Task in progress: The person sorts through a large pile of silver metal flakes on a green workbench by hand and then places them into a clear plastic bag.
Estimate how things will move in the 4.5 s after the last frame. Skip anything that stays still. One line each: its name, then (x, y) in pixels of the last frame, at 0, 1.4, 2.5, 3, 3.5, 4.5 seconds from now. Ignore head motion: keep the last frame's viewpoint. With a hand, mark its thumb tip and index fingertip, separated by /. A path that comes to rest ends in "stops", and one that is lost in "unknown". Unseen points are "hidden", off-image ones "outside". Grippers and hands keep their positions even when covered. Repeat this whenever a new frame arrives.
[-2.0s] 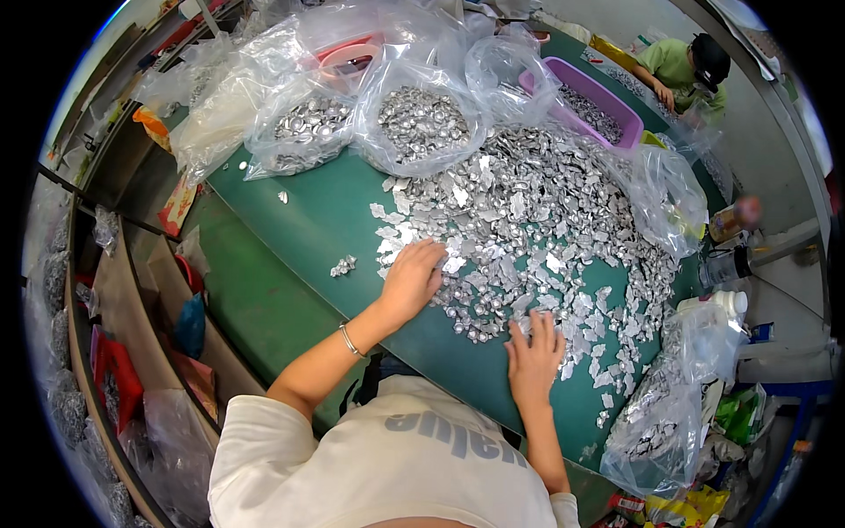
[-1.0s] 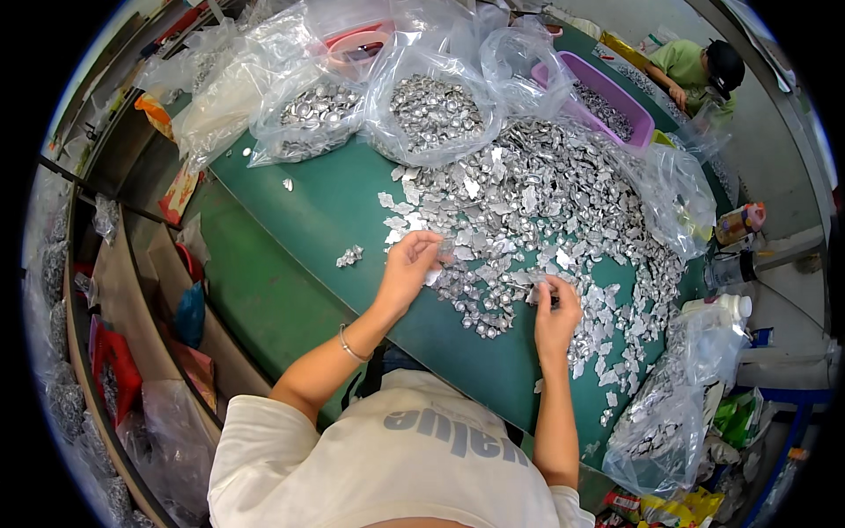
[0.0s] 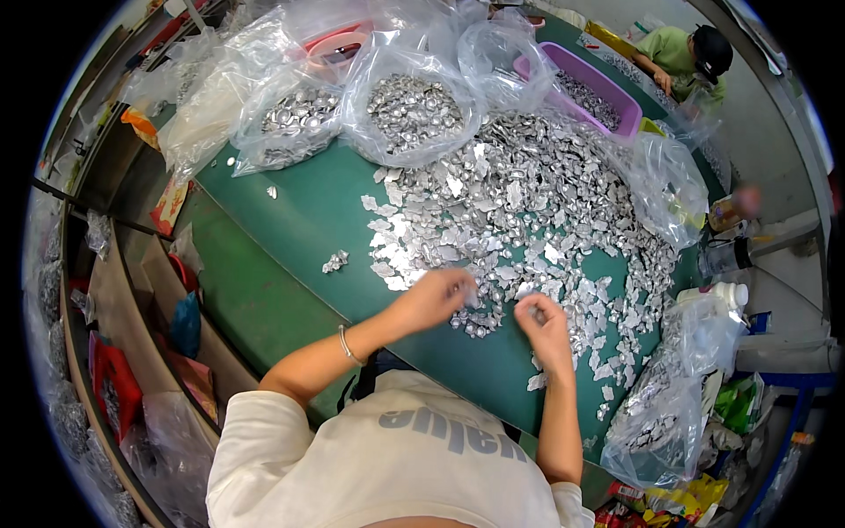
handful of small rounded silver pieces: (479, 312) (474, 317) (466, 338) (469, 338) (461, 341) (442, 384)
left hand: (465, 293)/(472, 288) (452, 336)/(470, 317) (439, 338)/(466, 316) (437, 338)/(460, 314) (427, 383)/(438, 386) (439, 348)/(468, 365)
right hand: (520, 312)/(519, 304) (483, 330)/(493, 308) (463, 353)/(480, 320) (479, 352)/(497, 321) (464, 361)/(478, 320) (445, 412)/(441, 392)

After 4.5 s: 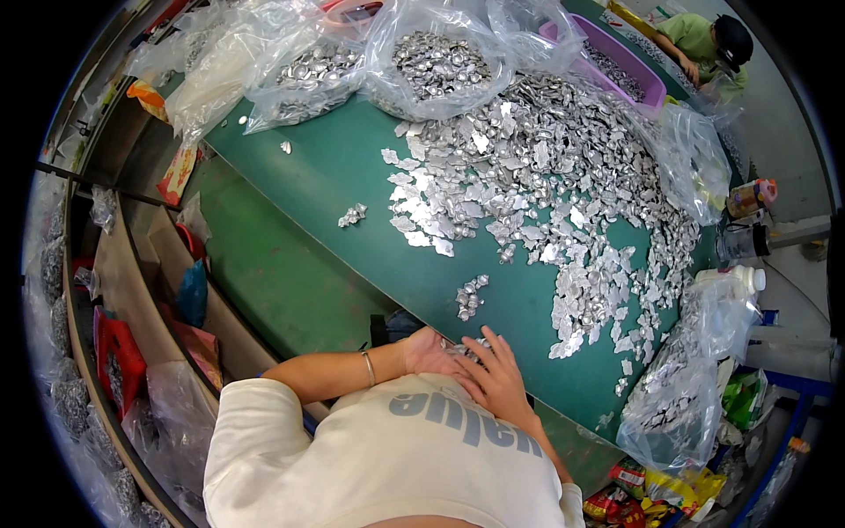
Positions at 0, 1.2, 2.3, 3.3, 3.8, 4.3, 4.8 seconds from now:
handful of small rounded silver pieces: (461, 348) (445, 354) (407, 51) hidden hidden hidden hidden
handful of flat silver flakes: hidden hidden hidden (472, 260) (463, 279) (462, 288) (469, 295)
left hand: (457, 313)/(487, 331) (453, 319)/(475, 340) (412, 26)/(422, 25) (444, 282)/(462, 257) (435, 298)/(448, 273) (427, 254)/(440, 237) (459, 312)/(474, 280)
right hand: (462, 380)/(459, 358) (453, 384)/(443, 361) (493, 319)/(489, 309) (503, 308)/(516, 282) (469, 333)/(477, 299) (531, 333)/(539, 310) (496, 330)/(492, 306)

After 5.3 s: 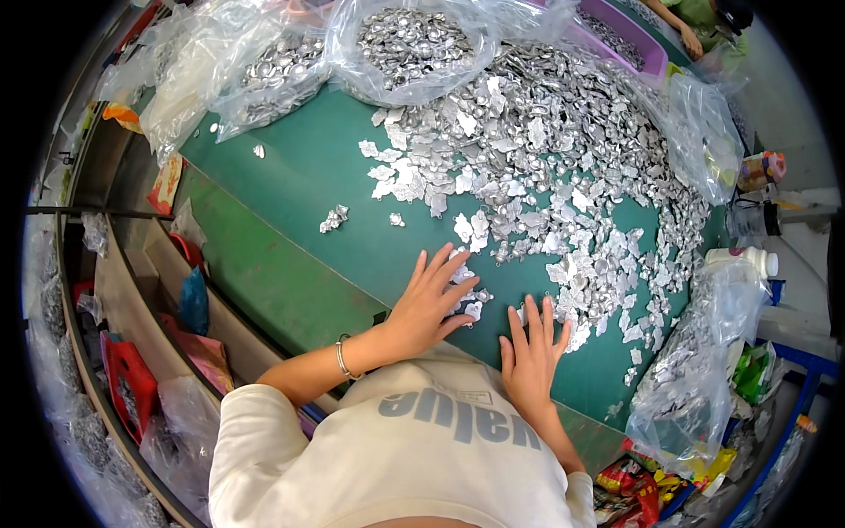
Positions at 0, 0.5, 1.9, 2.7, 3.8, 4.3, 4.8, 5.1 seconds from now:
handful of flat silver flakes: (467, 293) (464, 288) (473, 316) (473, 316) (473, 316) (474, 310) (458, 340) (448, 338)
left hand: (470, 324)/(477, 281) (446, 304)/(457, 273) (441, 263)/(485, 236) (482, 254)/(522, 231) (460, 294)/(491, 270) (430, 314)/(460, 296) (443, 306)/(485, 335) (445, 306)/(479, 328)
right hand: (500, 339)/(508, 309) (489, 312)/(493, 280) (560, 304)/(580, 278) (561, 301)/(567, 281) (542, 276)/(548, 258) (487, 347)/(497, 309) (465, 368)/(475, 326) (452, 372)/(451, 333)

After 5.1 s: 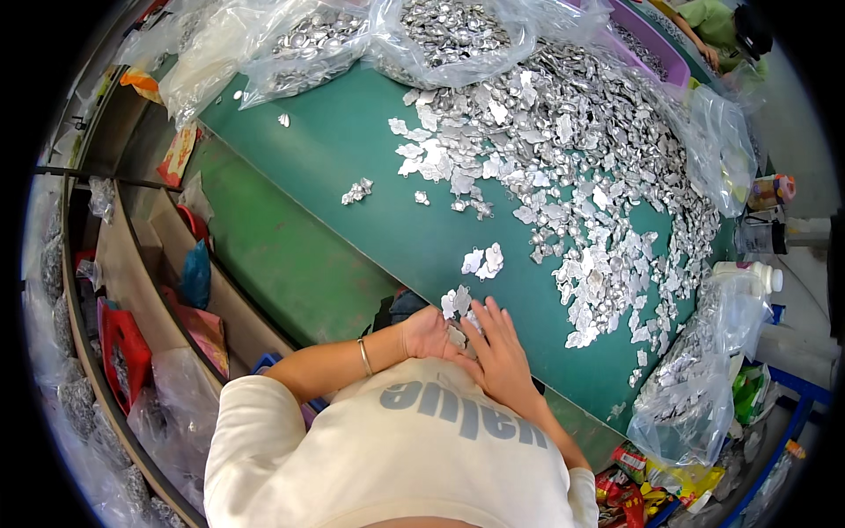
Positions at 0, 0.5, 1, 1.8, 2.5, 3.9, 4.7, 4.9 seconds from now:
handful of flat silver flakes: (459, 323) (446, 333) (466, 344) (447, 328) (442, 325) (675, 430) hidden hidden
left hand: (458, 292)/(490, 317) (456, 296)/(483, 314) (471, 295)/(500, 336) (461, 295)/(478, 321) (456, 303)/(469, 314) (678, 453)/(680, 446) outside (550, 411)/(597, 409)
right hand: (462, 359)/(465, 318) (447, 366)/(438, 335) (494, 286)/(493, 252) (656, 82)/(658, 80) (452, 363)/(440, 342) (536, 347)/(540, 333) (513, 273)/(552, 249) (588, 267)/(609, 248)

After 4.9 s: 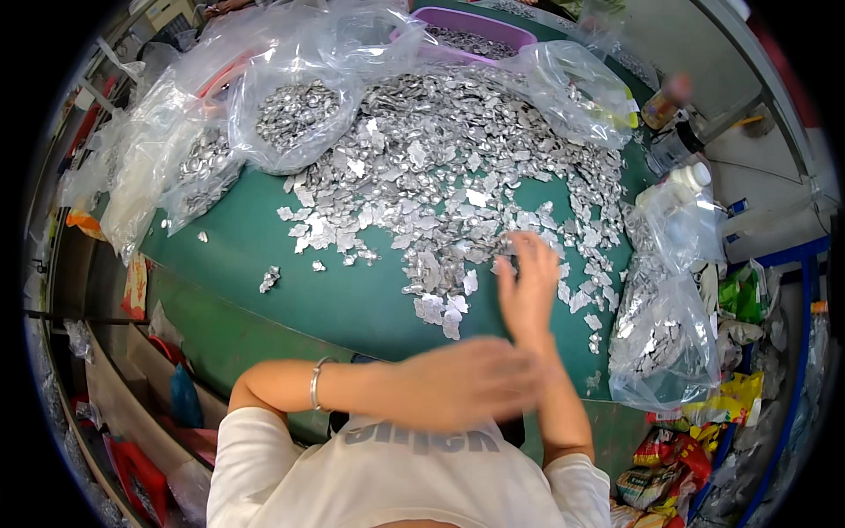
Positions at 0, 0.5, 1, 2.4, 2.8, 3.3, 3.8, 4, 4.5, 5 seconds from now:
small batch of flat silver flakes: hidden hidden hidden hidden hidden hidden hidden (461, 307) (444, 299) (458, 313)
left hand: (491, 408)/(536, 390) (411, 305)/(434, 297) (413, 298)/(423, 272) (442, 311)/(466, 290) (421, 277)/(427, 268) (422, 274)/(427, 261) (434, 336)/(455, 305) (433, 328)/(446, 300) (400, 307)/(410, 289) (393, 323)/(404, 300)
right hand: (495, 265)/(508, 239) (547, 259)/(547, 247) (540, 251)/(546, 247) (497, 283)/(501, 261) (545, 285)/(548, 273) (515, 306)/(519, 294) (475, 343)/(480, 314) (492, 319)/(501, 293) (461, 334)/(463, 298) (485, 343)/(490, 307)

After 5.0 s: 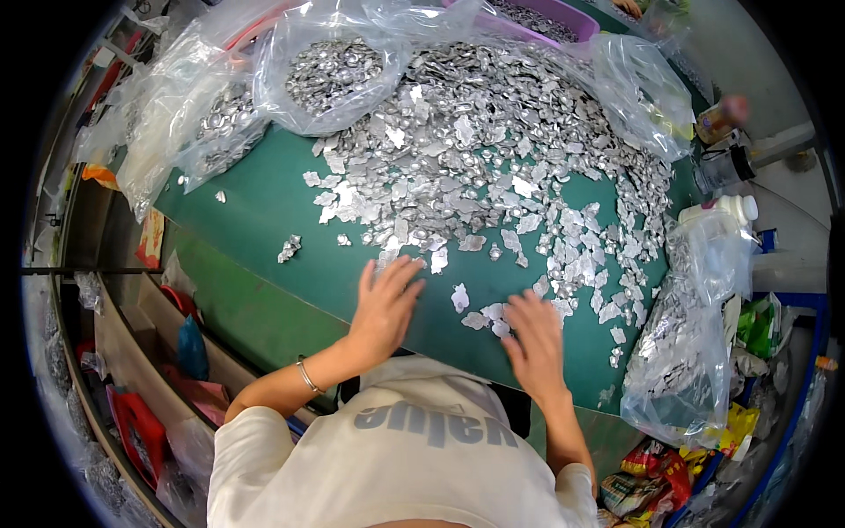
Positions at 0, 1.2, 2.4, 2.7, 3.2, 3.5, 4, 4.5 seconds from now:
small batch of flat silver flakes: (483, 313) (509, 323) (531, 328) (531, 328) (540, 319) (539, 322) (522, 321) (526, 322)
left hand: (412, 309)/(426, 287) (512, 346)/(537, 324) (522, 281)/(548, 258) (537, 294)/(566, 275) (528, 295)/(563, 277) (530, 308)/(565, 296) (561, 272)/(595, 260) (516, 302)/(562, 288)
right hand: (506, 338)/(515, 303) (585, 318)/(600, 300) (545, 307)/(555, 278) (589, 296)/(595, 276) (558, 309)/(571, 282) (574, 300)/(591, 277) (580, 297)/(600, 276) (560, 332)/(572, 307)

